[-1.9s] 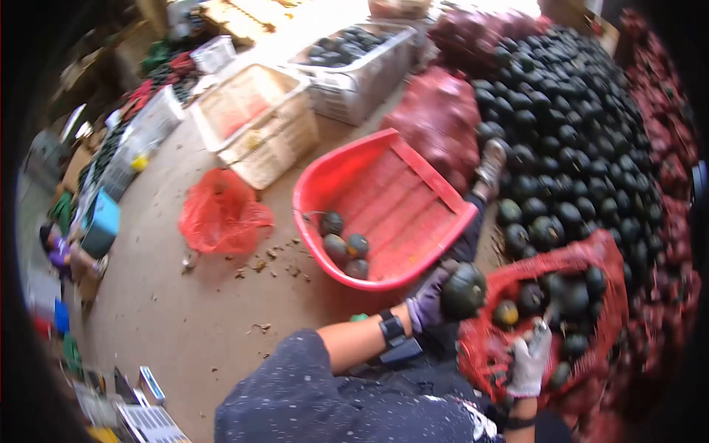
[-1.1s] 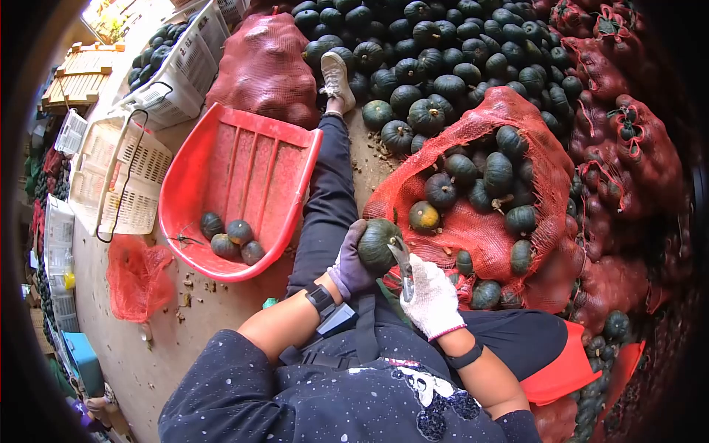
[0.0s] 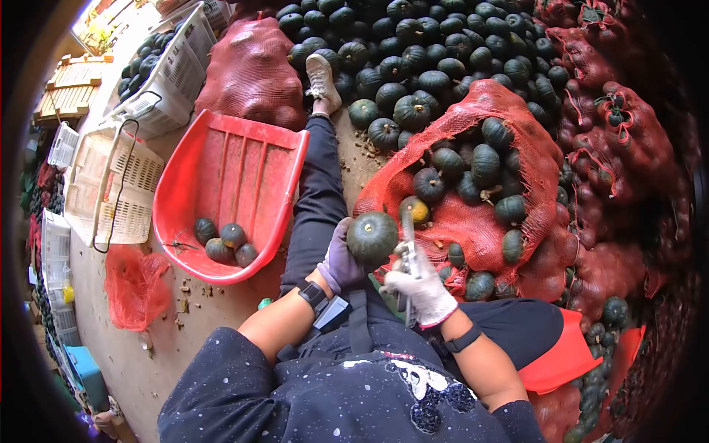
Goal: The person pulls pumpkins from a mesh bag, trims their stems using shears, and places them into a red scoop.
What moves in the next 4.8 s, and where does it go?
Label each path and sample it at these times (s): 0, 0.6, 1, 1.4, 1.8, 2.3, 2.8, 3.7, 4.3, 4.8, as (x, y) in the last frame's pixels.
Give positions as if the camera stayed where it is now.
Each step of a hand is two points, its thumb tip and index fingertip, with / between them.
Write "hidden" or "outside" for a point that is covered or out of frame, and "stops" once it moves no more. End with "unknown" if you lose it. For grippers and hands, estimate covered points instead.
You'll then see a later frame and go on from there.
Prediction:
metal pruning shears: (409, 253) (516, 250) (509, 240) (499, 249) (474, 251) (463, 256) (463, 251) (484, 244) (486, 248) (434, 257)
dark green pumpkin: (372, 237) (199, 210) stops
green pumpkin with yellow patch: (414, 210) (414, 210) (416, 209) (413, 231) (399, 244) (408, 238) (396, 243) (283, 238) (233, 234) (233, 234)
dark green pumpkin: (429, 184) (429, 184) (429, 184) (429, 184) (429, 184) (429, 184) (429, 184) (429, 184) (428, 207) (407, 231)
left hand: (352, 219)/(378, 220) (197, 201)/(214, 194) (431, 207)/(408, 195) (433, 214)/(428, 212) (408, 237)/(413, 205) (424, 272)/(409, 193) (378, 221)/(414, 200) (217, 206)/(223, 198) (431, 193)/(434, 196) (400, 206)/(429, 211)
right hand: (392, 278)/(399, 252) (509, 245)/(517, 231) (493, 239)/(505, 228) (483, 241)/(492, 237) (450, 255)/(472, 235) (443, 255)/(466, 236) (442, 253)/(464, 237) (463, 242)/(481, 228) (464, 246)/(478, 240) (437, 272)/(446, 247)

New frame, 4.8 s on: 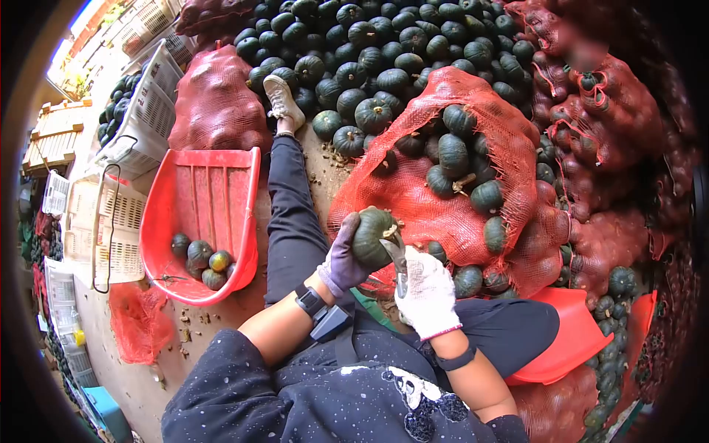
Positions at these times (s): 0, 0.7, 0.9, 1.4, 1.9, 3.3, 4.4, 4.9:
metal pruning shears: (399, 260) (493, 245) (476, 235) (463, 240) (385, 261) (433, 259) (466, 248) (495, 236)
dark green pumpkin: (373, 237) (223, 252) (198, 254) stops
dark green pumpkin: (376, 234) (376, 234) (376, 234) (368, 227) (330, 244) (218, 236) stops
dark green pumpkin: hidden hidden hidden hidden hidden hidden (256, 235) (188, 226)
left hand: (353, 214)/(386, 215) (219, 197)/(216, 192) (382, 207)/(382, 191) (362, 214)/(380, 213) (291, 227)/(338, 223) (382, 234)/(381, 211) (222, 233)/(257, 222) (415, 226)/(418, 227)
right hand: (405, 275)/(410, 248) (484, 237)/(495, 224) (456, 236)/(472, 223) (440, 237)/(454, 230) (383, 278)/(386, 247) (436, 238)/(442, 236) (442, 250)/(462, 230) (485, 232)/(495, 219)

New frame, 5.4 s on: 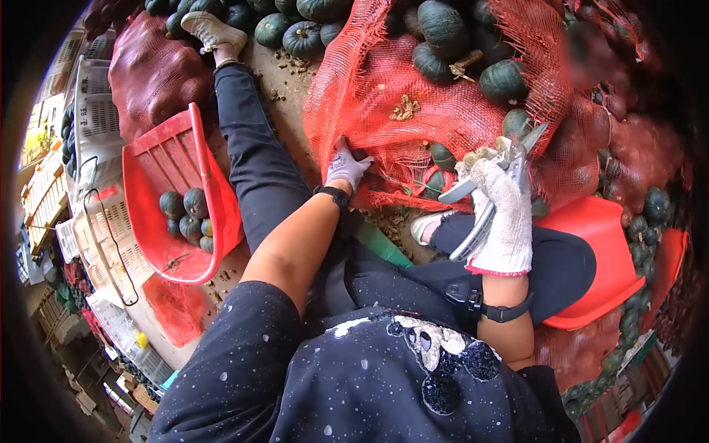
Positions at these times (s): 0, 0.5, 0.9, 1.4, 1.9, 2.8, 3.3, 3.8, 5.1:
metal pruning shears: (505, 168) (490, 178) (342, 234) (354, 242) (647, 176) (586, 163) (591, 151) (578, 141) (389, 214)
ribbed dark green pumpkin: hidden (292, 178) (271, 226) (280, 239) hidden hidden hidden hidden hidden
dark green pumpkin: (442, 29) (442, 29) (442, 29) (442, 29) (442, 29) (393, 166) hidden hidden hidden
dark green pumpkin with curved stem: outside outside outside outside outside outside outside hidden (317, 178)
left hand: (370, 157)/(342, 134) (258, 165)/(303, 133) (227, 200)/(276, 195) (239, 216)/(274, 203) (125, 212)/(122, 193) (407, 177)/(394, 136) outside (438, 52)/(445, 15) (263, 138)/(334, 134)
right hand: (484, 164)/(499, 142) (469, 169)/(484, 142) (353, 245)/(340, 218) (346, 254)/(345, 220) (639, 185)/(645, 143) (564, 159)/(579, 140) (557, 145)/(570, 132) (562, 143)/(568, 149) (392, 247)/(380, 187)

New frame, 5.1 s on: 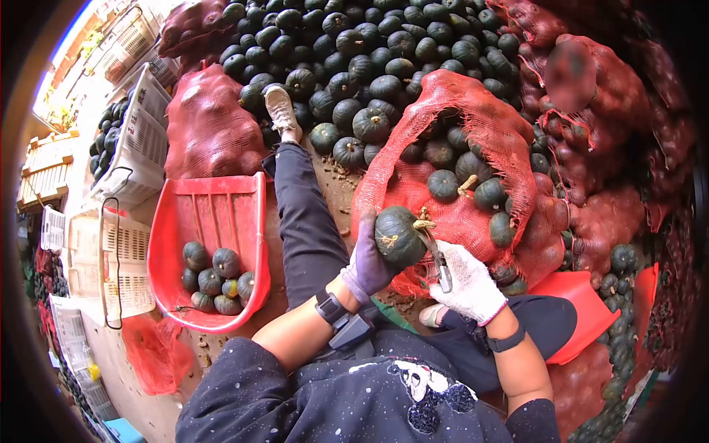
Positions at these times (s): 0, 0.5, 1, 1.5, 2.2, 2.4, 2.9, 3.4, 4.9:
metal pruning shears: (438, 260) (458, 261) (532, 236) (536, 239) (535, 237) (523, 234) (425, 245) (478, 231) (495, 232)
dark green pumpkin with curved stem: (400, 236) (405, 238) (401, 293) (433, 76) hidden hidden hidden hidden hidden
dark green pumpkin: (443, 185) (443, 185) (443, 185) (443, 185) (441, 177) (416, 196) (398, 223) (367, 226) hidden
left hand: (368, 207)/(410, 214) (379, 215)/(408, 216) (417, 269)/(417, 285) (404, 85)/(424, 88) (449, 181)/(444, 168) (397, 164)/(440, 178) (367, 208)/(410, 204) (376, 257)/(353, 185) (386, 176)/(428, 188)
right hand: (437, 283)/(435, 243) (459, 288)/(463, 243) (543, 227)/(539, 217) (550, 236)/(541, 224) (529, 240)/(532, 225) (502, 249)/(513, 224) (430, 262)/(437, 239) (460, 235)/(470, 214) (479, 234)/(489, 218)

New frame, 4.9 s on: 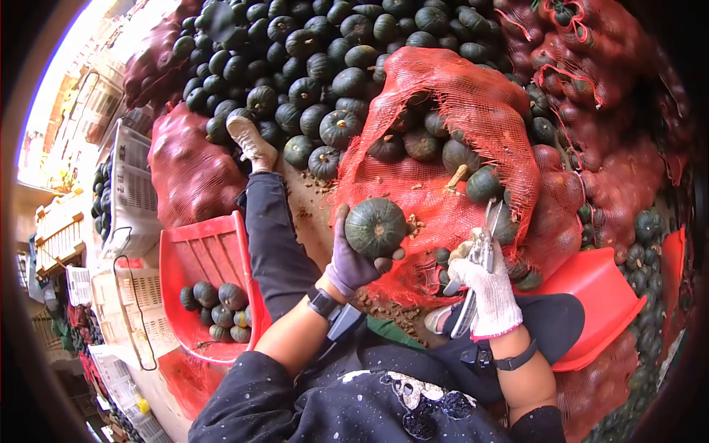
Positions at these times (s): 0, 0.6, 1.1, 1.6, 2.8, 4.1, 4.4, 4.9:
metal pruning shears: (479, 255) (406, 284) (429, 275) (562, 258) (520, 252) (529, 227) (516, 246) (428, 288)
dark green pumpkin: (376, 228) (366, 269) (348, 282) hidden hidden hidden hidden hidden
large green pumpkin with long stem: (461, 156) (461, 156) (461, 156) (461, 156) (353, 270) hidden hidden hidden
dark green pumpkin: hidden hidden hidden hidden (432, 186) hidden (430, 190) (376, 252)
left hand: (340, 206)/(394, 208) (381, 297)/(360, 234) (357, 307)/(336, 246) (240, 253)/(222, 227) (371, 305)/(368, 310) (454, 173)/(445, 153) (445, 185)/(437, 175) (331, 248)/(381, 232)
right hand: (455, 263)/(473, 234) (416, 297)/(413, 269) (414, 292)/(425, 265) (568, 257)/(569, 233) (514, 250)/(524, 223) (507, 229)/(507, 230) (491, 248)/(498, 249) (424, 311)/(435, 274)

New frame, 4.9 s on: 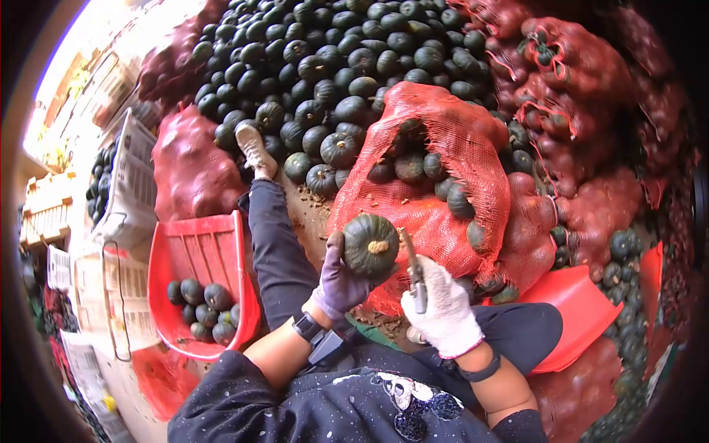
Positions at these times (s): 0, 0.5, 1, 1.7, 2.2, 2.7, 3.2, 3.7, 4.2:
metal pruning shears: (414, 271) (385, 276) (395, 263) (441, 252) (481, 245) (515, 239) (511, 234) (467, 244) (377, 275)
dark green pumpkin: (369, 246) (355, 249) (356, 255) (358, 285) (204, 283) hidden hidden hidden hidden
dark green pumpkin: (409, 167) (409, 167) (409, 167) (409, 167) (409, 167) (409, 167) (396, 189) (375, 223) (349, 251)
left hand: (333, 233)/(375, 226) (340, 244)/(349, 223) (344, 247)/(349, 230) (308, 254)/(362, 256) (187, 280)/(205, 270) (337, 189)/(340, 180) (439, 175)/(426, 155) (344, 200)/(387, 198) (321, 235)/(350, 230)
right hand: (410, 293)/(420, 258) (392, 298)/(398, 267) (390, 281)/(387, 262) (413, 255)/(435, 237) (466, 240)/(480, 228) (505, 243)/(515, 225) (500, 238)/(508, 225) (447, 261)/(458, 238) (380, 292)/(379, 267)

